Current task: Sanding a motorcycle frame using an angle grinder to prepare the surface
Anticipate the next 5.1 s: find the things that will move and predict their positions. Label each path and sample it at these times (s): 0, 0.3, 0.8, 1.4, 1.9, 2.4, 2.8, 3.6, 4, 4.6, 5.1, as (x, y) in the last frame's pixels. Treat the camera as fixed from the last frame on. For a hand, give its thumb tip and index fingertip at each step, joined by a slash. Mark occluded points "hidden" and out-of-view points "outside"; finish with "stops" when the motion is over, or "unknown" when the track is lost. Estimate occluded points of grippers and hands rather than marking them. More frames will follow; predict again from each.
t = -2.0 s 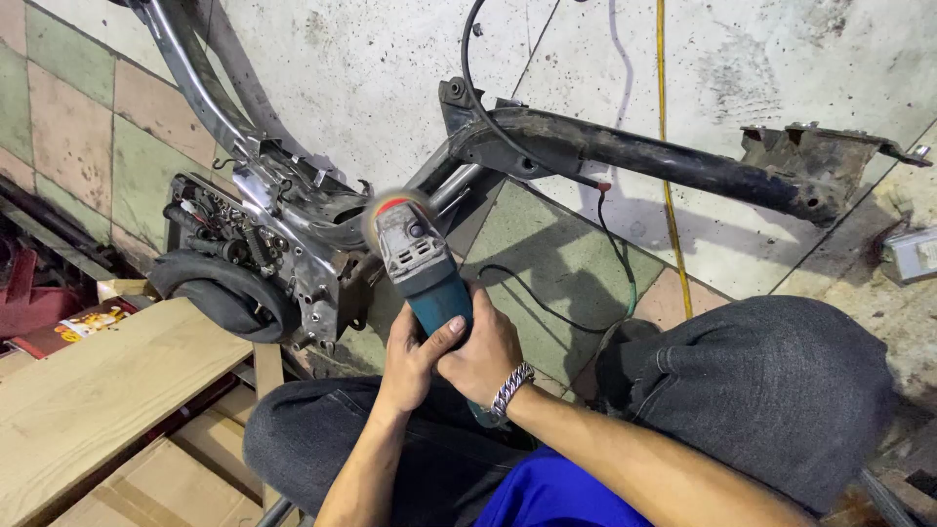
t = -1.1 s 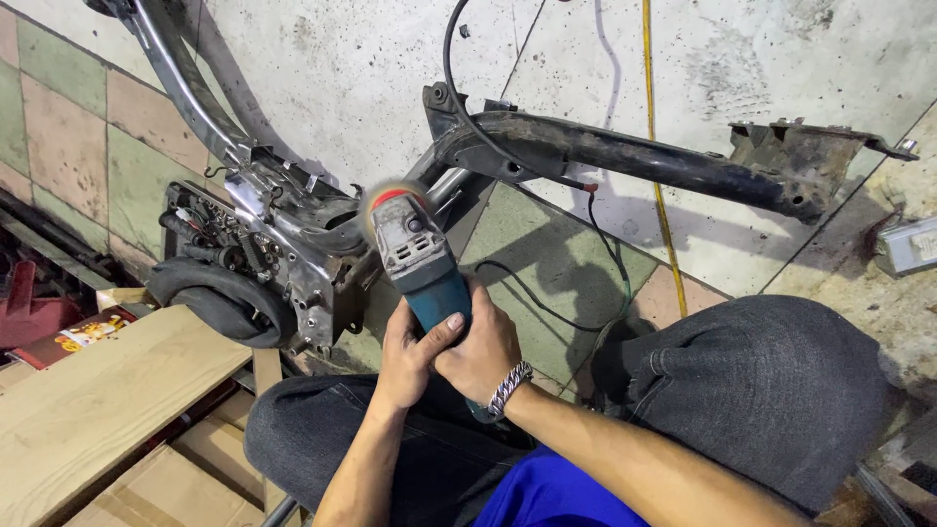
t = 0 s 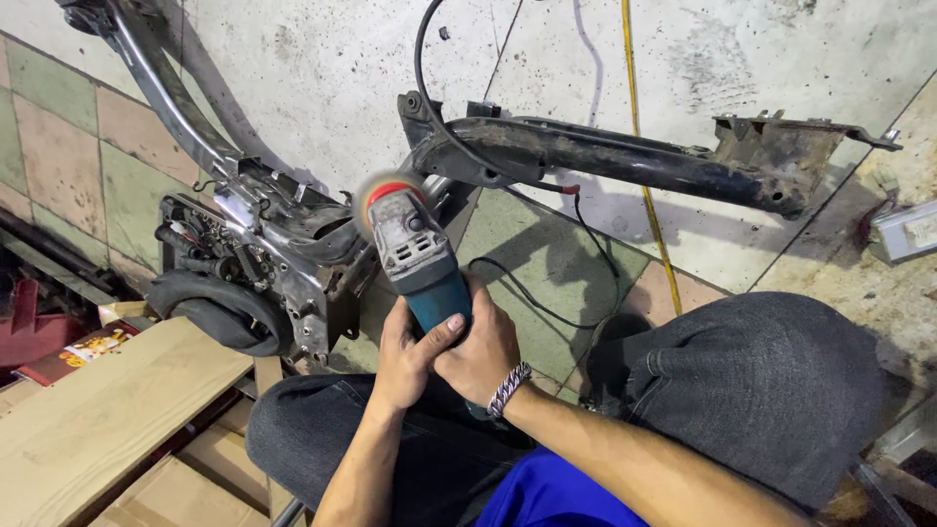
teal angle grinder with red wire brush: (427, 283) (414, 290) (397, 281) (403, 269) (402, 258) (408, 290) (418, 317) (434, 309) (454, 305) (465, 301) (471, 294)
left hand: (459, 321)/(448, 297) (447, 324)/(436, 305) (425, 315)/(419, 300) (431, 300)/(422, 288) (428, 288)/(417, 274) (435, 324)/(420, 296) (453, 338)/(429, 313) (455, 329)/(441, 310) (475, 328)/(455, 311) (482, 324)/(461, 306) (493, 316)/(452, 290)
right hand: (441, 338)/(454, 282) (430, 344)/(443, 282) (414, 338)/(427, 277) (413, 324)/(431, 263) (414, 306)/(428, 254) (429, 332)/(436, 286) (440, 348)/(434, 298) (434, 354)/(443, 303) (455, 347)/(461, 301) (456, 336)/(467, 300) (457, 329)/(466, 298)

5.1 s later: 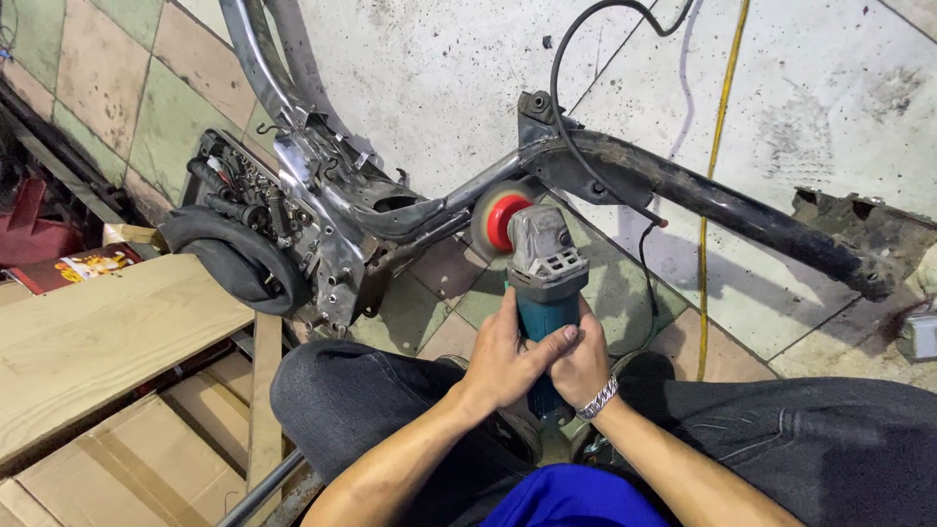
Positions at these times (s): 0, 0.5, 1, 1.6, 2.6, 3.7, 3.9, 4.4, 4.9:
teal angle grinder with red wire brush: (548, 302) (554, 298) (556, 299) (549, 300) (513, 306) (529, 294) (534, 290) (612, 239) (897, 240)
left hand: (583, 329)/(524, 293) (585, 330)/(528, 291) (586, 329)/(527, 285) (582, 332)/(520, 284) (534, 335)/(516, 308) (552, 323)/(532, 282) (557, 323)/(534, 280) (579, 290)/(566, 261) (701, 262)/(650, 218)
right hand: (522, 332)/(535, 304) (522, 332)/(540, 299) (523, 332)/(542, 297) (519, 331)/(538, 296) (499, 347)/(530, 295) (510, 332)/(553, 280) (513, 328)/(550, 281) (556, 293)/(585, 260) (773, 299)/(816, 257)

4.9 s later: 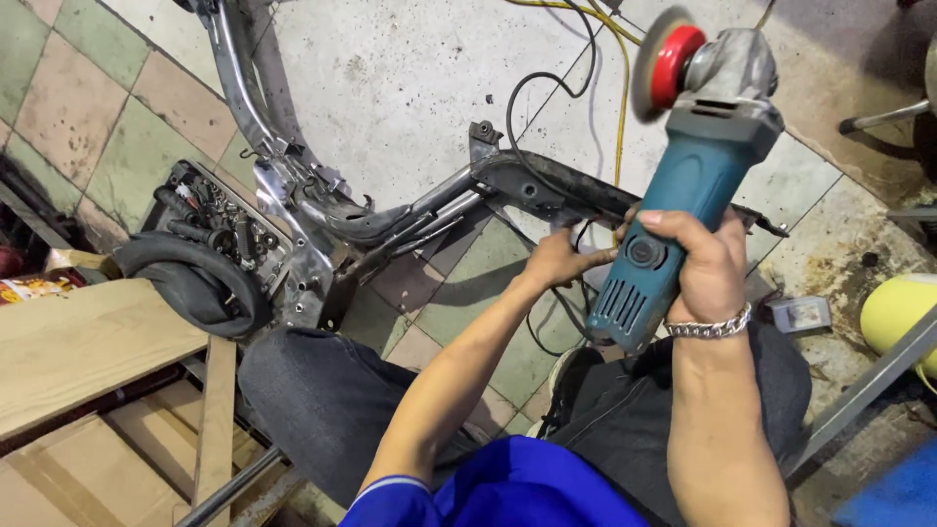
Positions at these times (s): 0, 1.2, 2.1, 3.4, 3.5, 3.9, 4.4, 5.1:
teal angle grinder with red wire brush: (697, 179) (657, 192) (462, 238) (480, 285) (477, 285) (477, 283) (485, 283) (471, 294)
black power cord with red and green tape: (586, 231) hidden (298, 303) (392, 99) stops
right hand: (639, 223)/(662, 199) (619, 245)/(609, 202) (429, 301)/(438, 261) (470, 322)/(491, 287) (469, 322)/(491, 285) (464, 317)/(484, 285) (467, 313)/(484, 282) (453, 326)/(467, 295)

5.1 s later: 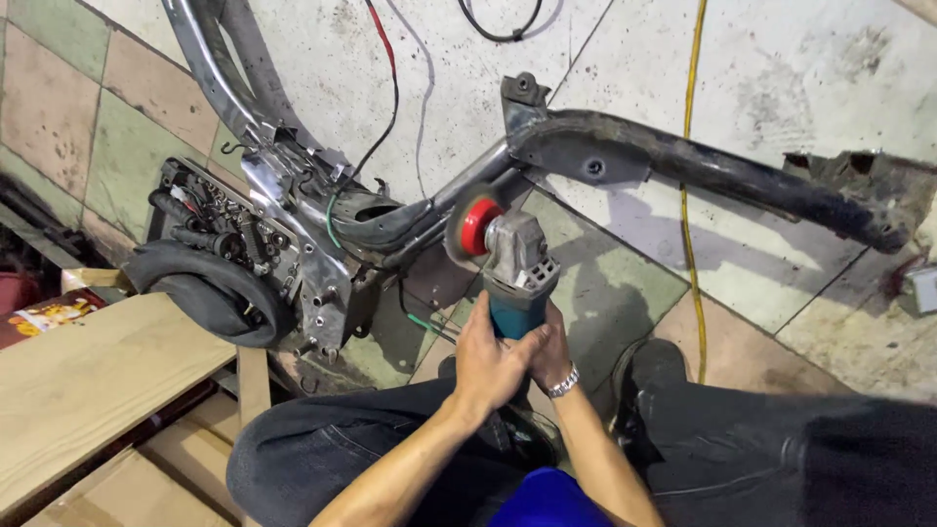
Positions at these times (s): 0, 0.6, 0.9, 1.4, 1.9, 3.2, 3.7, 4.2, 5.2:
teal angle grinder with red wire brush: (517, 302) (513, 300) (518, 298) (531, 286) (527, 278) (538, 298) (577, 299) (574, 281) (580, 279)
left hand: (554, 328)/(494, 287) (553, 329)/(490, 290) (558, 329)/(497, 287) (572, 323)/(507, 277) (566, 323)/(508, 277) (575, 326)/(524, 302) (613, 307)/(580, 300) (608, 279)/(589, 279) (604, 273)/(592, 274)
right hand: (497, 335)/(510, 296) (501, 310)/(496, 286) (514, 307)/(499, 287) (513, 313)/(504, 289) (505, 308)/(504, 287) (530, 319)/(526, 305) (578, 318)/(573, 322) (581, 325)/(573, 309) (577, 318)/(575, 302)

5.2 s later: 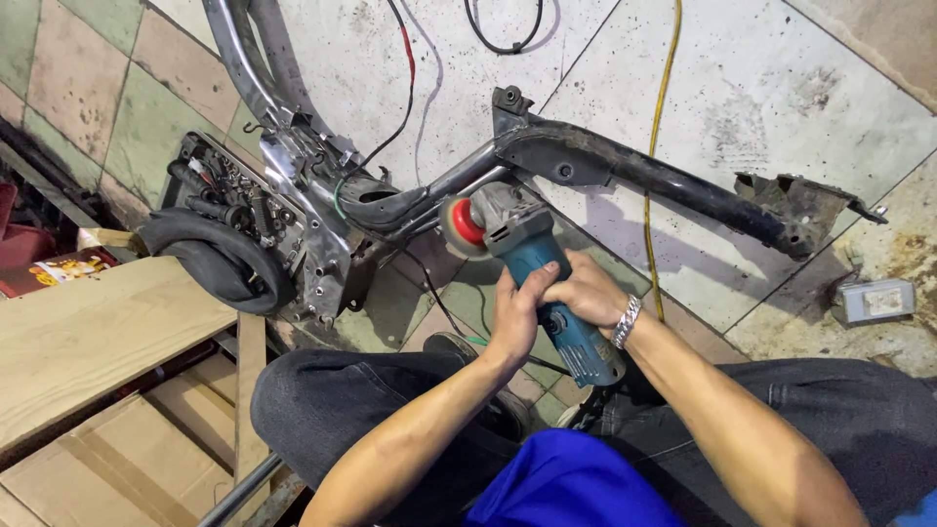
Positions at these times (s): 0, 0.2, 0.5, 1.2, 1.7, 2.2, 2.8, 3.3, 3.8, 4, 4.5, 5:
teal angle grinder with red wire brush: (537, 265) (531, 267) (534, 268) (539, 268) (545, 263) (544, 262) (543, 268) (546, 271) (537, 272) (538, 275) (536, 263) (543, 240)
left hand: (555, 260)/(549, 262) (544, 267)/(540, 267) (552, 271)/(544, 272) (555, 271)/(546, 270) (563, 266)/(551, 266) (564, 267)/(550, 267) (562, 279)/(548, 270) (565, 283)/(551, 276) (555, 281)/(545, 279) (554, 283)/(545, 279) (551, 279)/(552, 265) (558, 249)/(557, 241)
right hand: (532, 297)/(533, 285) (530, 297)/(532, 283) (530, 303)/(531, 290) (541, 301)/(539, 287) (544, 294)/(543, 285) (544, 296)/(541, 287) (540, 302)/(540, 291) (536, 303)/(534, 286) (532, 303)/(537, 291) (526, 302)/(532, 291) (520, 308)/(548, 281) (533, 289)/(563, 257)

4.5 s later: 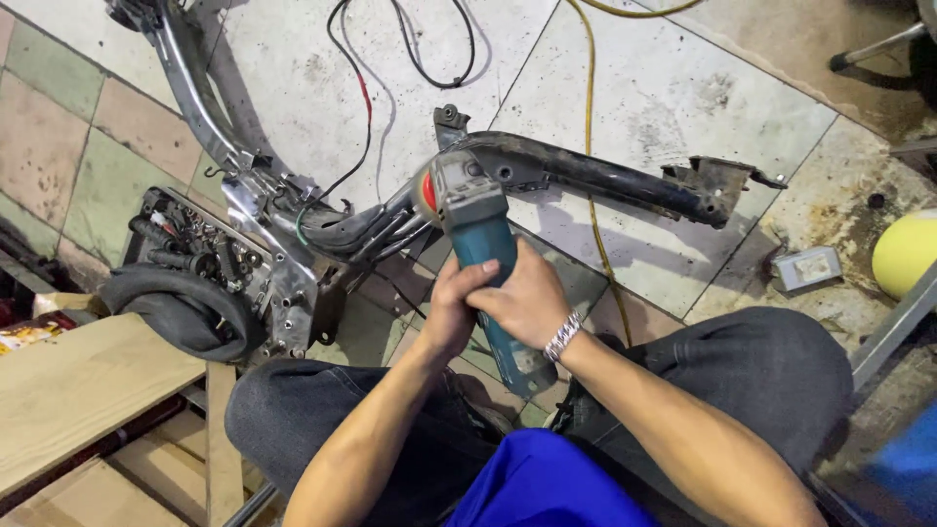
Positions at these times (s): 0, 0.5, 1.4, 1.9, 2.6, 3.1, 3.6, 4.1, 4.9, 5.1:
teal angle grinder with red wire brush: (485, 252) (489, 232) (526, 256) (539, 244) (466, 191) (445, 188) (395, 191) (407, 174) (411, 163) (412, 162)
left hand: (499, 262)/(500, 253) (505, 240)/(505, 235) (548, 260)/(544, 248) (512, 246)/(533, 242) (424, 186)/(462, 184) (401, 182)/(435, 182) (403, 195)/(408, 185) (411, 174)/(418, 172) (411, 168)/(419, 165) (412, 166)/(421, 165)
right hand: (475, 294)/(499, 268) (484, 273)/(510, 245) (524, 288)/(535, 257) (555, 280)/(569, 236) (491, 219)/(501, 198) (470, 214)/(473, 181) (398, 244)/(422, 200) (399, 218)/(434, 182) (407, 203)/(435, 173) (409, 202)/(435, 174)

